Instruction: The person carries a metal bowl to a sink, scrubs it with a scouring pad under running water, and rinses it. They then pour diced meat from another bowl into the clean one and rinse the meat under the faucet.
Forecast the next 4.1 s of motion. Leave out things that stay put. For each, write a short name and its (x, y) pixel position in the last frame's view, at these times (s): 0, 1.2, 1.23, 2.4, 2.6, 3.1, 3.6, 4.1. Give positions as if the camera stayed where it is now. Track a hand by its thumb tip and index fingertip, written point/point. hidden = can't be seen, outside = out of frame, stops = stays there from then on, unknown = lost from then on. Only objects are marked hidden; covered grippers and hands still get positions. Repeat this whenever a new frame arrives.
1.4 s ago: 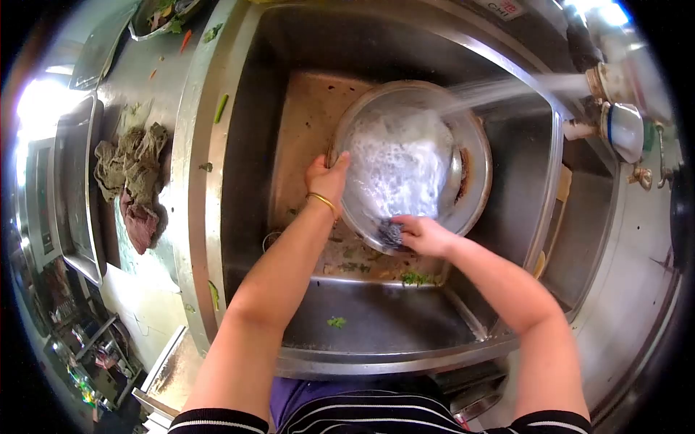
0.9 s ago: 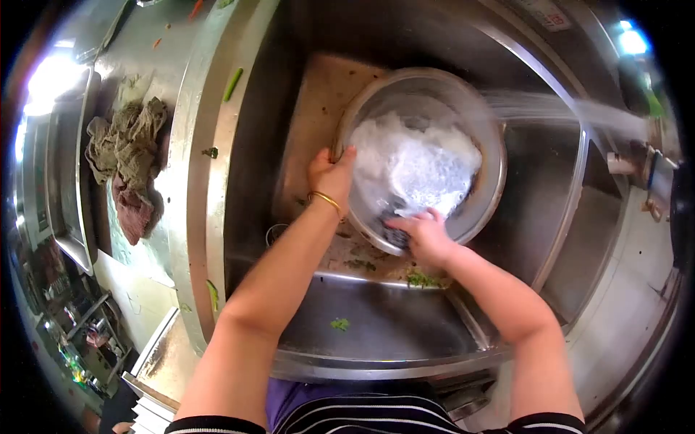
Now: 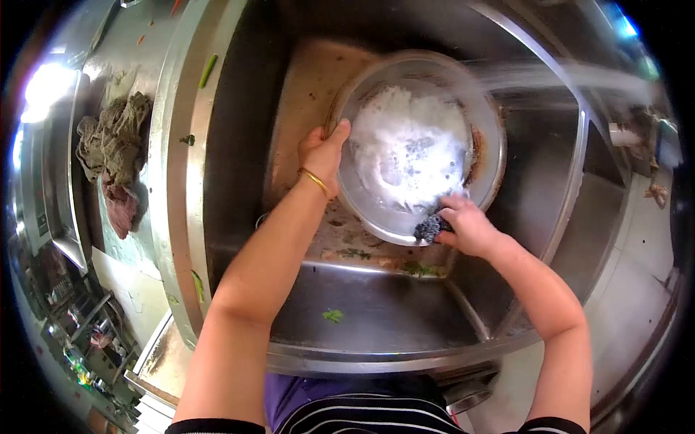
steel bowl with dark bottom: (418, 148) (421, 164) (418, 158) (427, 168) (414, 162) (426, 157) (427, 146) (424, 167)
steel wool scouring pad: (430, 228) (363, 234) (362, 234) (412, 257) (351, 247) (359, 234) (367, 234) (353, 250)
left hand: (347, 122)/(345, 127) (353, 170)/(351, 172) (351, 168)/(349, 170) (359, 172)/(352, 170) (341, 172)/(341, 174) (359, 171)/(356, 174) (358, 175)/(355, 176) (352, 187)/(348, 192)
right hand: (444, 237)/(440, 215) (366, 247)/(359, 219) (373, 247)/(364, 218) (420, 253)/(415, 235) (363, 249)/(353, 208) (357, 235)/(357, 191) (372, 243)/(367, 211) (362, 258)/(354, 215)

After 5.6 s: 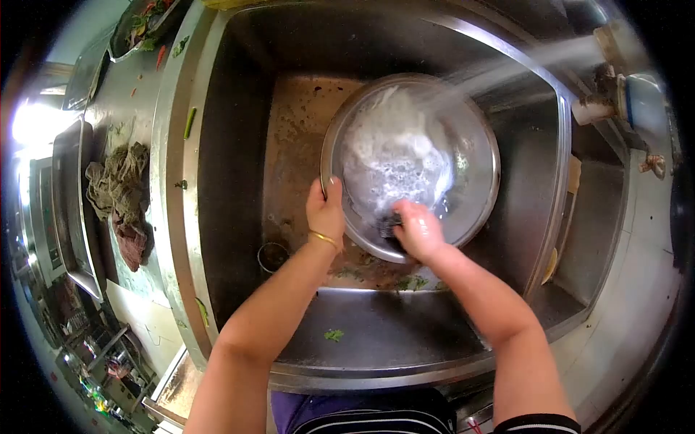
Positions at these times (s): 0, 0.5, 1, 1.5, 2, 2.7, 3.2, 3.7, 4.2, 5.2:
steel bowl with dark bottom: (409, 167) (414, 162) (413, 163) (412, 165) (411, 162) (416, 155) stops
steel wool scouring pad: (389, 226) (365, 146) (366, 196) (357, 204) (354, 200) (350, 179) (364, 122) (373, 113) (381, 110) (397, 104)
left hand: (335, 179)/(338, 178) (331, 141)/(337, 138) (335, 135)/(343, 135) (328, 138)/(331, 134) (329, 137)/(334, 131) (332, 132)/(336, 130) (334, 130)/(338, 129) (336, 127)/(343, 127) (325, 127)/(345, 133) (347, 140)/(347, 137)
right hand: (400, 227)/(398, 214) (353, 160)/(353, 148) (374, 206)/(370, 185) (369, 207)/(360, 188) (358, 200)/(359, 198) (359, 177)/(362, 178) (363, 131)/(366, 136) (380, 126)/(380, 130) (362, 154)/(357, 142) (391, 113)/(397, 109)

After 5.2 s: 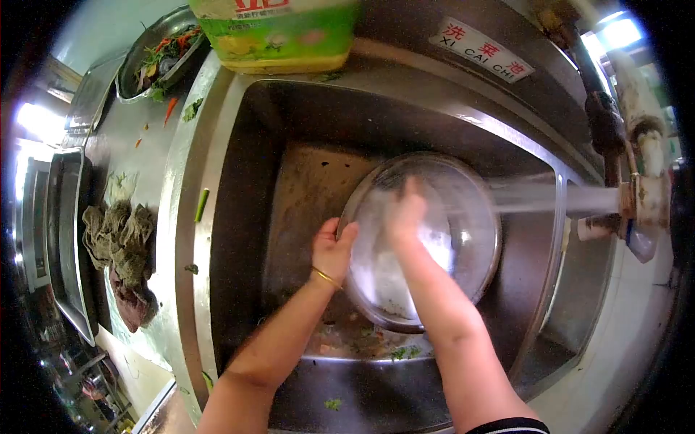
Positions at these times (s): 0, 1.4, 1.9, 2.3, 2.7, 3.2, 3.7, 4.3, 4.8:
steel bowl with dark bottom: (420, 241) (420, 243) (418, 243) (418, 242) (419, 241) (415, 241) (416, 265) (407, 265) (410, 268)
steel wool scouring pad: (402, 184) hidden hidden (343, 259) (343, 229) (339, 253) (406, 324) (377, 315) (379, 320)
left hand: (354, 225)/(354, 222) (349, 219)/(352, 222) (347, 214)/(350, 219) (346, 210)/(349, 214) (347, 206)/(349, 212) (345, 210)/(345, 214) (364, 229)/(351, 217) (356, 237)/(353, 224) (362, 238)/(360, 228)
right hand: (396, 195)/(401, 189) (365, 248)/(364, 224) (366, 289)/(356, 269) (361, 271)/(351, 244) (360, 244)/(358, 227) (360, 267)/(354, 242) (415, 327)/(406, 318) (382, 318)/(367, 302) (390, 326)/(377, 319)

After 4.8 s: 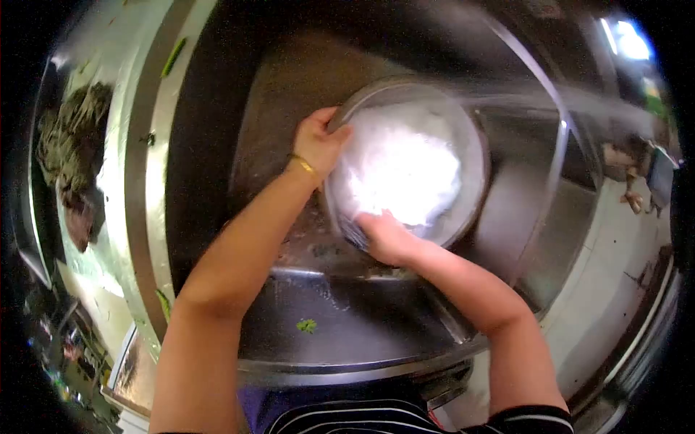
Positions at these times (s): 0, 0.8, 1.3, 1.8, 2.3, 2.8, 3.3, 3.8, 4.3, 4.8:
steel bowl with dark bottom: (404, 168) (410, 165) (409, 159) (413, 147) (413, 153) hidden hidden (397, 198) (440, 174) (425, 121)
steel wool scouring pad: (355, 231) (435, 224) (389, 235) (446, 139) (358, 202) (525, 196) (515, 207) stops
left hand: (353, 128)/(352, 117) (354, 126)/(349, 112) (338, 105)/(350, 114) (341, 145)/(336, 150) (353, 140)/(349, 147) unknown
right hand: (372, 236)/(357, 226) (443, 221)/(439, 213) (388, 238)/(392, 235) (441, 123)/(463, 129) (398, 241)/(381, 226) (567, 246)/(581, 231) (534, 148)/(524, 110) (505, 203)/(503, 178) (527, 287)/(561, 246) (494, 223)/(531, 202)

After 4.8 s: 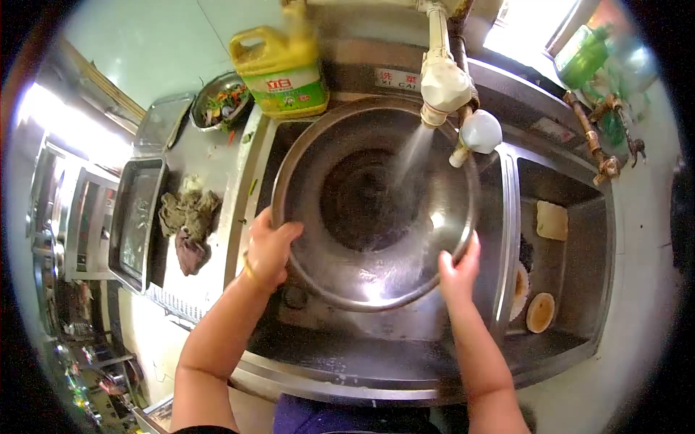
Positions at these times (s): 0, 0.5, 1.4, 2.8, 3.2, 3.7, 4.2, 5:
steel bowl with dark bottom: (376, 203) (344, 207) (300, 211) (332, 258) (376, 263) (397, 233) stops
diced meat: hidden hidden hidden hidden hidden outside outside (506, 433)
cream faucet valve knob: (446, 84) (446, 84) (438, 101) (441, 88) stops
left hand: (301, 223)/(299, 212) (293, 246)/(285, 242) (255, 303)/(249, 324) (238, 315)/(224, 294) (284, 289)/(276, 262) (332, 270)/(331, 268) (413, 355)/(409, 325) (417, 417)/(426, 409)
right hand: (447, 253)/(475, 228) (328, 278)/(337, 245) (397, 113)/(434, 103) (482, 397)/(484, 395) (460, 428)/(467, 433) outside outside outside

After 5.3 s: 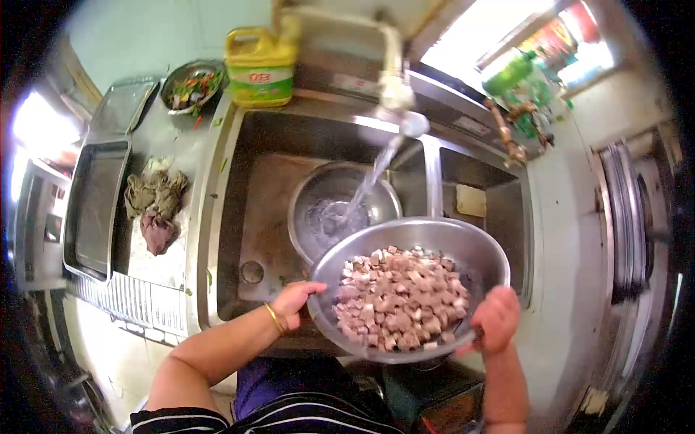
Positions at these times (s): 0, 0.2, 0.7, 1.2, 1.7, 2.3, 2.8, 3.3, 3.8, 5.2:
shiny steel basin: (409, 289) (367, 238) (358, 212) (376, 234) (358, 192) (402, 201) (356, 203) (380, 265) (378, 230) (460, 358)
diced meat: (401, 298) (364, 254) (338, 220) stops
left hand: (324, 287)/(328, 287) (305, 255)/(321, 265) (307, 252)/(325, 261) (319, 272)/(328, 278) (291, 227)/(293, 216) (324, 239)/(322, 233) (283, 250)/(280, 234) (304, 288)/(309, 286) (318, 287)/(337, 293) (351, 377)/(341, 358)
right hand: (453, 347)/(480, 324) (400, 267)/(431, 239) (373, 211)/(407, 186) (390, 258)/(442, 227) (407, 293)/(430, 268) (422, 327)/(448, 302) (402, 341)/(421, 317) (431, 304)/(451, 281) (394, 237)/(437, 185) (442, 376)/(431, 372)

